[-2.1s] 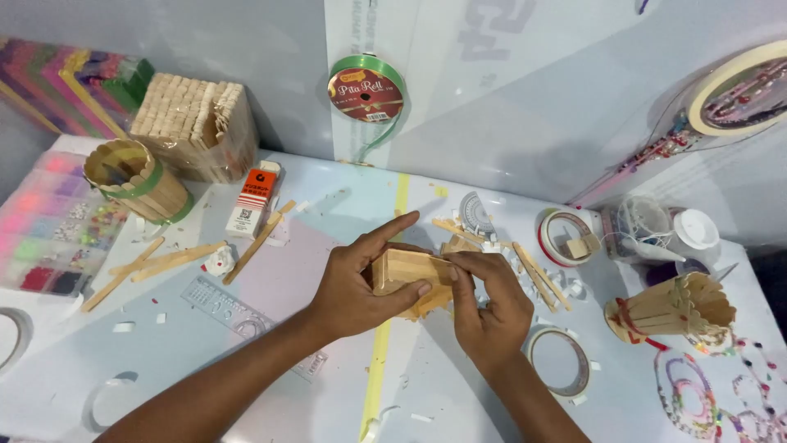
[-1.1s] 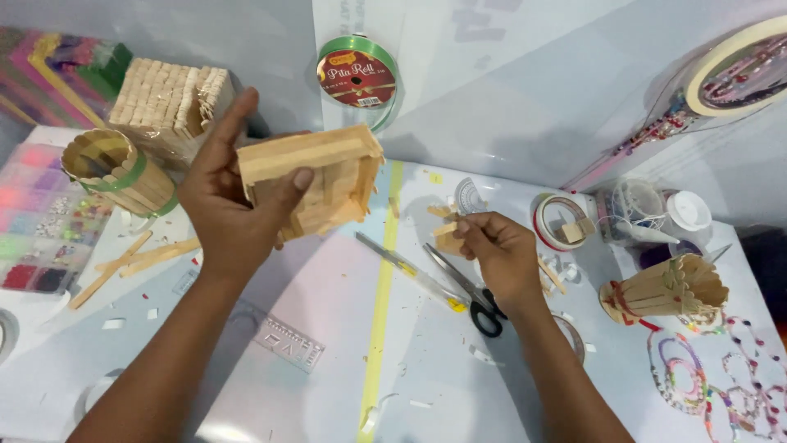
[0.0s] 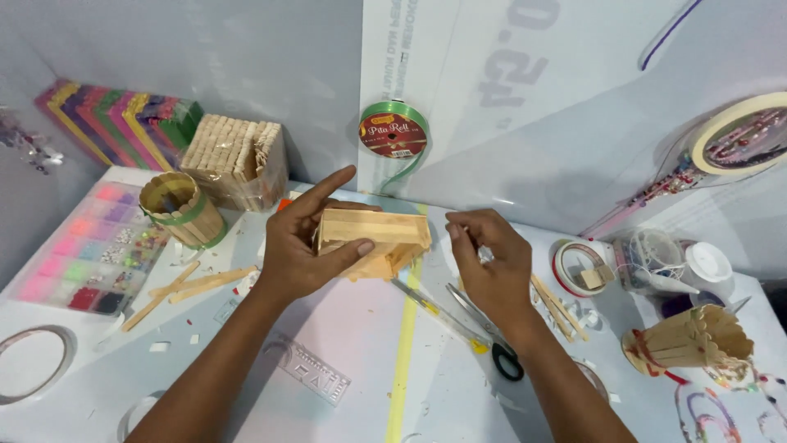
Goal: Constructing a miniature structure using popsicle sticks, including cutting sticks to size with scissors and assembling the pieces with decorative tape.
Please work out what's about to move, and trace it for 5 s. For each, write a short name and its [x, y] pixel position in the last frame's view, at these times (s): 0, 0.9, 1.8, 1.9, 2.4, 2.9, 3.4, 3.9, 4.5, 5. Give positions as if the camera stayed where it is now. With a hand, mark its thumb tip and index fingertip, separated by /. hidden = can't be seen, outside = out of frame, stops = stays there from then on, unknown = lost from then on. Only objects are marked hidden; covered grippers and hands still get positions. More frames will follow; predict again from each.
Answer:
popsicle stick box: [375, 240] [388, 298] [367, 321] [366, 322] [367, 323] [367, 324] [366, 320] [366, 325] [398, 281] [391, 281]
short cut popsicle stick piece: [449, 226] [419, 287] [404, 293] [404, 293] [413, 283] [427, 248] [409, 248] stops
left hand: [369, 249]/[349, 172] [402, 304]/[416, 243] [389, 308]/[415, 239] [386, 306]/[417, 239] [388, 313]/[412, 237] [379, 312]/[403, 233] [378, 306]/[403, 227] [386, 300]/[403, 224] [384, 247]/[390, 210] [390, 243]/[394, 237]
right hand: [460, 225]/[450, 217] [419, 293]/[426, 293] [413, 309]/[407, 304] [415, 304]/[408, 301] [430, 283]/[421, 278] [437, 238]/[434, 237] [419, 236]/[415, 235] [405, 329]/[396, 302] [437, 304]/[435, 285] [458, 312]/[459, 283]

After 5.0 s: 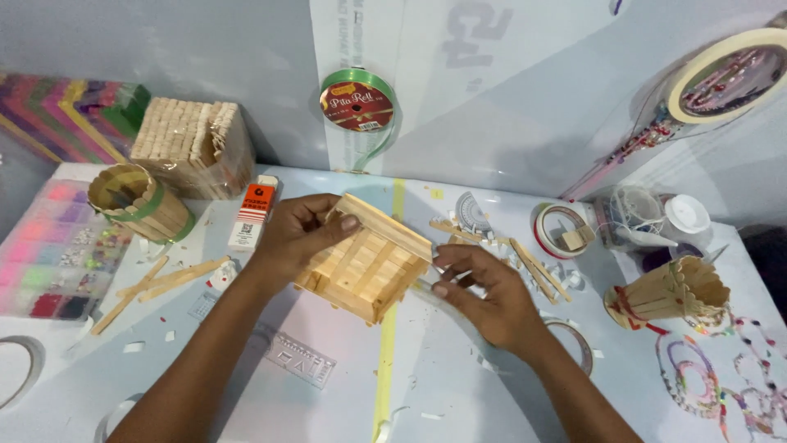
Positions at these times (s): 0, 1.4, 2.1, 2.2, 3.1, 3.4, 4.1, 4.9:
popsicle stick box: [364, 260] [344, 251] [343, 265] [344, 266] [344, 273] [347, 273] stops
black-handled scissors: hidden [480, 309] [453, 312] [444, 308] [428, 301] [424, 296] [425, 292] [428, 291]
left hand: [359, 221]/[365, 214] [325, 208]/[341, 195] [334, 221]/[352, 211] [334, 222]/[352, 214] [342, 228]/[357, 222] [343, 232]/[357, 221] [338, 237]/[354, 223] [337, 238]/[352, 223]
right hand: [436, 286]/[437, 256] [499, 340]/[485, 313] [463, 349]/[444, 309] [459, 352]/[435, 310] [444, 349]/[424, 302] [444, 353]/[426, 296] [455, 343]/[430, 294] [446, 346]/[437, 291]

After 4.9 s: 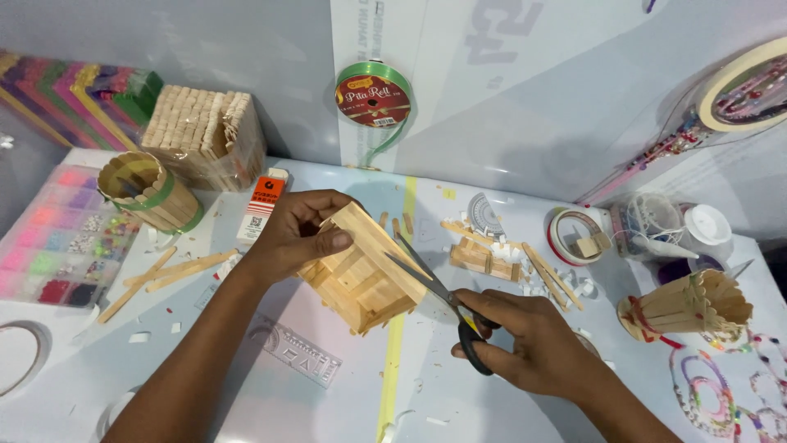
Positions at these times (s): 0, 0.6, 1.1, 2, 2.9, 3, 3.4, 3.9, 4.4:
right hand: [456, 352]/[449, 295] [456, 353]/[444, 301] [460, 348]/[453, 294] [455, 355]/[453, 301] [460, 356]/[446, 306] [464, 353]/[445, 311] [460, 349]/[448, 302] [453, 351]/[447, 304] [458, 345]/[451, 290]

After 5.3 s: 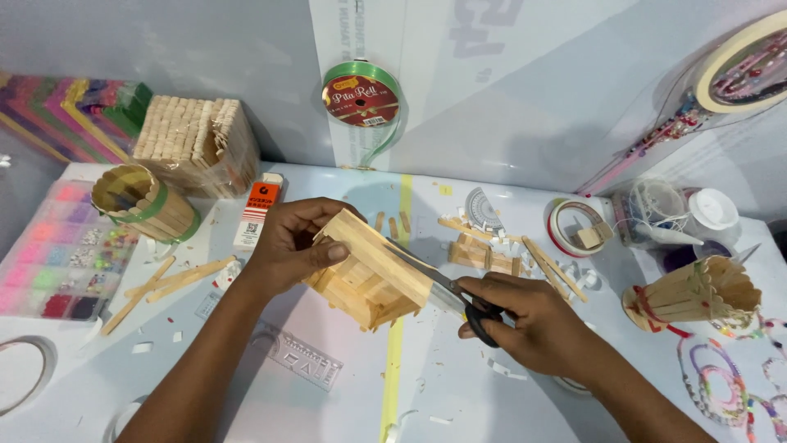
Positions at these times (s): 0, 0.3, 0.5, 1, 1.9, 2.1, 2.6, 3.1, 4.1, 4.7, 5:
popsicle stick box: [368, 272] [369, 277] [366, 277] [370, 288] [369, 290] [368, 288] [373, 283] [386, 279] [396, 280] [400, 289] [402, 289]
black-handled scissors: [454, 289] [452, 289] [451, 292] [474, 309] [456, 296] [452, 294] [452, 288] [454, 288] [451, 277] stops
left hand: [348, 249]/[360, 222] [349, 252]/[362, 227] [348, 250]/[361, 226] [355, 247]/[368, 231] [363, 250]/[374, 233] [361, 249]/[370, 235] [358, 265]/[367, 232] [361, 270]/[376, 238] [372, 271]/[384, 236] [377, 276]/[390, 244] [380, 276]/[391, 247]
right hand: [483, 321]/[453, 282] [462, 345]/[452, 287] [463, 347]/[450, 289] [482, 341]/[452, 307] [469, 347]/[449, 296] [466, 346]/[448, 298] [478, 324]/[452, 284] [465, 325]/[454, 280] [469, 314]/[455, 267] [464, 323]/[457, 274] [476, 314]/[461, 270]

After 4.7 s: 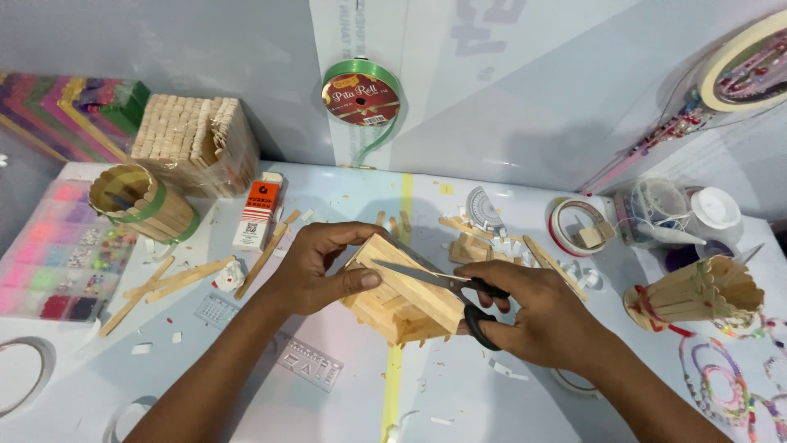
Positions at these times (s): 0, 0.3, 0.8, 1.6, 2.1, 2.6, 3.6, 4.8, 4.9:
popsicle stick box: [401, 290] [403, 290] [402, 290] [414, 292] [413, 297] [400, 301] [401, 306] stops
black-handled scissors: [453, 284] [456, 281] [454, 283] [460, 281] [462, 287] [472, 289] [480, 289] [468, 279] [468, 279]
left hand: [378, 278]/[391, 245] [381, 277]/[392, 248] [382, 273]/[396, 246] [389, 294]/[404, 260] [386, 295]/[401, 262] [375, 276]/[390, 256] [382, 259]/[392, 253] stops
right hand: [465, 324]/[459, 275] [477, 316]/[462, 271] [474, 321]/[466, 275] [484, 312]/[486, 265] [481, 324]/[474, 263] [481, 338]/[465, 272] [483, 332]/[463, 285] [475, 321]/[459, 281] [472, 320]/[457, 279]

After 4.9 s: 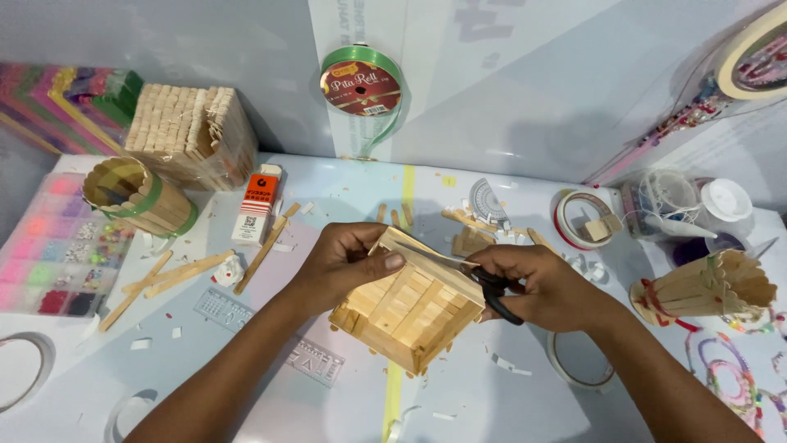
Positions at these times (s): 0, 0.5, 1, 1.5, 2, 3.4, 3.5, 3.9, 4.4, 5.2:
popsicle stick box: [407, 303] [407, 303] [411, 302] [414, 307] [422, 304] [412, 297] [410, 300] [412, 297] [411, 293] [423, 303]
black-handled scissors: [471, 273] [477, 276] [472, 276] [475, 282] [471, 277] [459, 277] [459, 275] [458, 277] [471, 284] [454, 287]
left hand: [388, 256]/[397, 250] [387, 258]/[397, 252] [384, 263]/[395, 256] [382, 273]/[395, 261] [397, 292]/[410, 271] [400, 286]/[403, 194] [398, 285]/[404, 197] [404, 286]/[404, 193] [394, 285]/[401, 189] [383, 302]/[401, 186]
right hand: [475, 315]/[459, 273] [481, 313]/[468, 278] [478, 323]/[463, 275] [481, 321]/[467, 276] [493, 305]/[476, 275] [479, 297]/[467, 273] [480, 293]/[470, 271] [480, 300]/[467, 272] [487, 311]/[474, 276] [488, 305]/[465, 272]

